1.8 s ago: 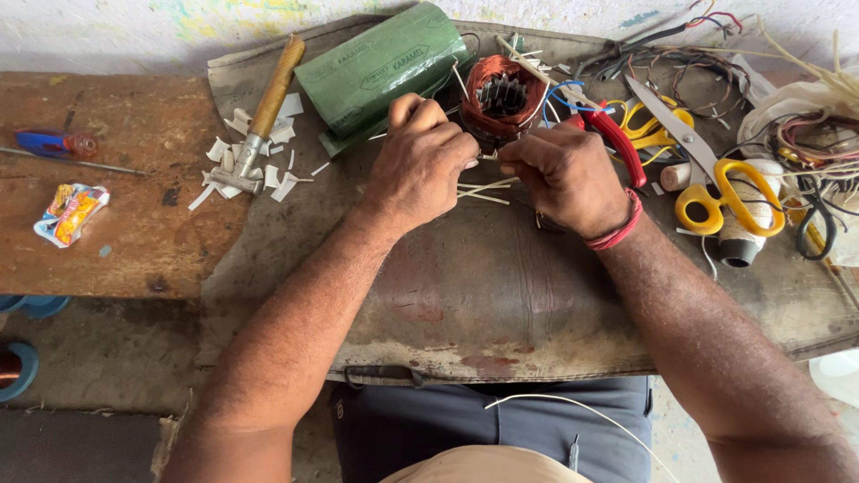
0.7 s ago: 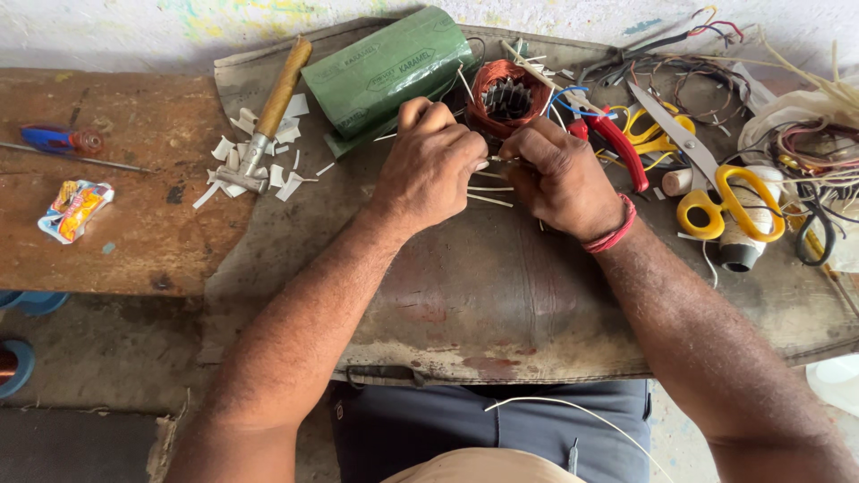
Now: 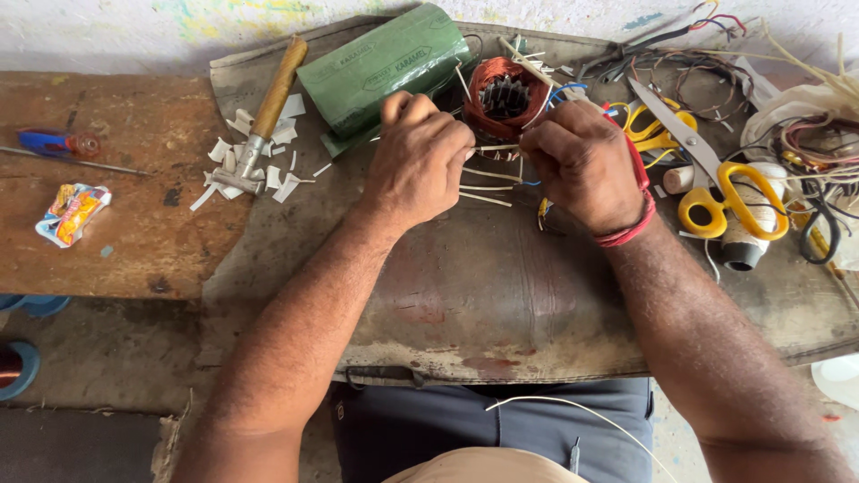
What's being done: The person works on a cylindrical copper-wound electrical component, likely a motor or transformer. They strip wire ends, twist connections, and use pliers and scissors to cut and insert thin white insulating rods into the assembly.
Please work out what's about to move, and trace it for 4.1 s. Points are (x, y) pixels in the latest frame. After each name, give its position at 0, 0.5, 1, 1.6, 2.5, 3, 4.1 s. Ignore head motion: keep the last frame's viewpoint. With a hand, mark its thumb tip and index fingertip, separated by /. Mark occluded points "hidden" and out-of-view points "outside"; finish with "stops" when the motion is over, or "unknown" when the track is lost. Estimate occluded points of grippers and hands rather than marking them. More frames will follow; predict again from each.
thin white insulating sleeve: (497, 148) (493, 139) (508, 149) (502, 158) (501, 155) (496, 168) (500, 152)
left hand: (464, 145)/(461, 152) (463, 137)/(459, 143) (499, 157)/(494, 148) (498, 154)/(490, 159) (492, 156)/(486, 160) (489, 167)/(485, 168) (492, 154)/(488, 153)
right hand: (533, 148)/(527, 140) (529, 144)/(526, 139) (532, 148)/(530, 142) (514, 155)/(512, 150) (511, 157)/(512, 153) (505, 170)/(508, 163) (512, 156)/(520, 148)

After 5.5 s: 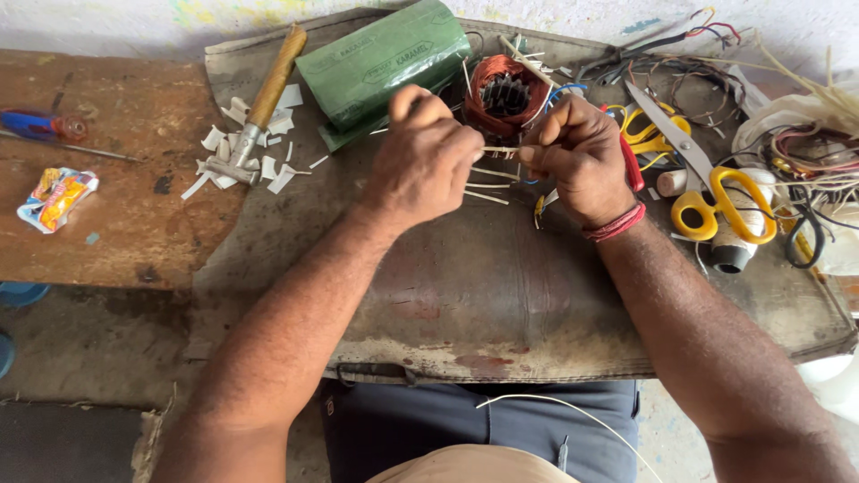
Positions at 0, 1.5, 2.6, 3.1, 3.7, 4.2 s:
left hand: (483, 143)/(478, 152) (498, 150)/(495, 143) (489, 155)/(484, 167) (473, 143)/(473, 147) (493, 146)/(485, 155) (494, 148)/(488, 147)
right hand: (525, 151)/(553, 146) (514, 153)/(515, 145) (506, 164)/(523, 155) (528, 150)/(550, 145) (527, 156)/(545, 149) (518, 157)/(519, 145)

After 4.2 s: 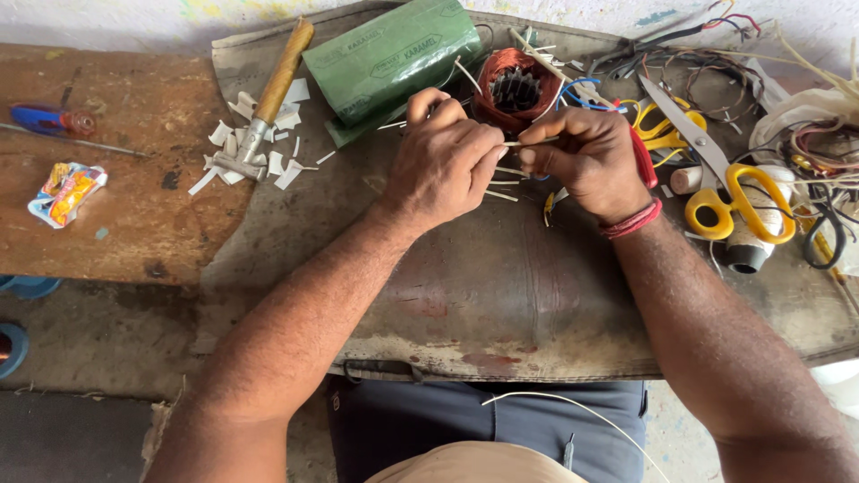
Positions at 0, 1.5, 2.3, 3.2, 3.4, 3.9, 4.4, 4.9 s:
thin white insulating sleeve: (511, 144) (513, 151) (514, 142) (516, 145) (515, 152) (514, 164) (506, 149) (502, 140)
left hand: (503, 146)/(497, 144) (505, 148)/(514, 131) (505, 145)/(497, 147) (503, 148)/(498, 153) (507, 153)/(496, 162) (506, 159)/(507, 158) (489, 151)/(483, 150) (471, 132)/(468, 143)
right hand: (527, 155)/(528, 143) (518, 154)/(523, 152) (526, 148)/(531, 145) (534, 151)/(535, 146) (527, 155)/(532, 152) (523, 161)/(525, 158) (531, 153)/(555, 147) (538, 147)/(566, 143)

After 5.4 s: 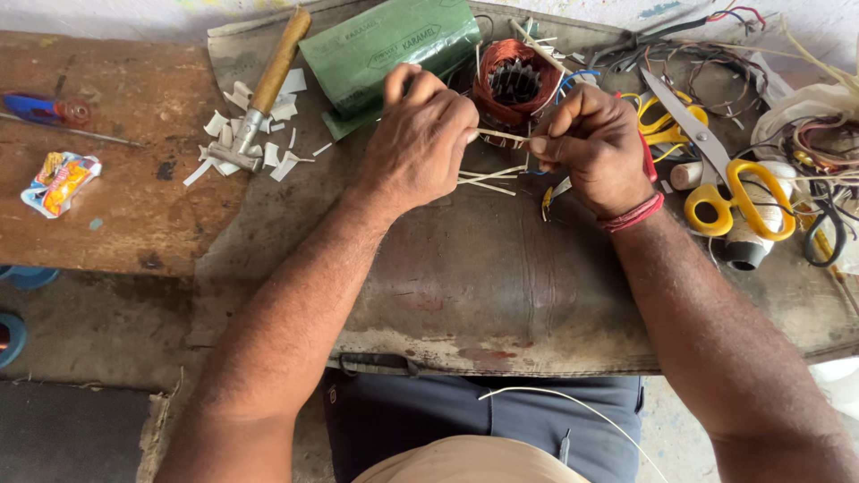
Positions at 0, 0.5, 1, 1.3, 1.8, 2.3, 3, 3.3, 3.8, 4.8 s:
thin white insulating sleeve: (502, 134) (514, 143) (514, 145) (512, 158) (502, 144) (496, 134) (499, 134) (518, 140) (519, 137) (487, 207)
left hand: (472, 126)/(463, 133) (507, 146)/(502, 142) (507, 148)/(496, 153) (503, 148)/(499, 159) (488, 138)/(483, 143) (459, 122)/(454, 132) (466, 123)/(464, 131) (507, 143)/(504, 140) (504, 142)/(498, 137) (485, 212)/(475, 216)
right hand: (539, 141)/(566, 137) (531, 148)/(537, 136) (528, 153)/(529, 148) (523, 162)/(520, 157) (537, 151)/(552, 142) (539, 145)/(559, 140) (544, 143)/(565, 137) (533, 151)/(544, 135) (533, 153)/(536, 131) (513, 226)/(523, 226)

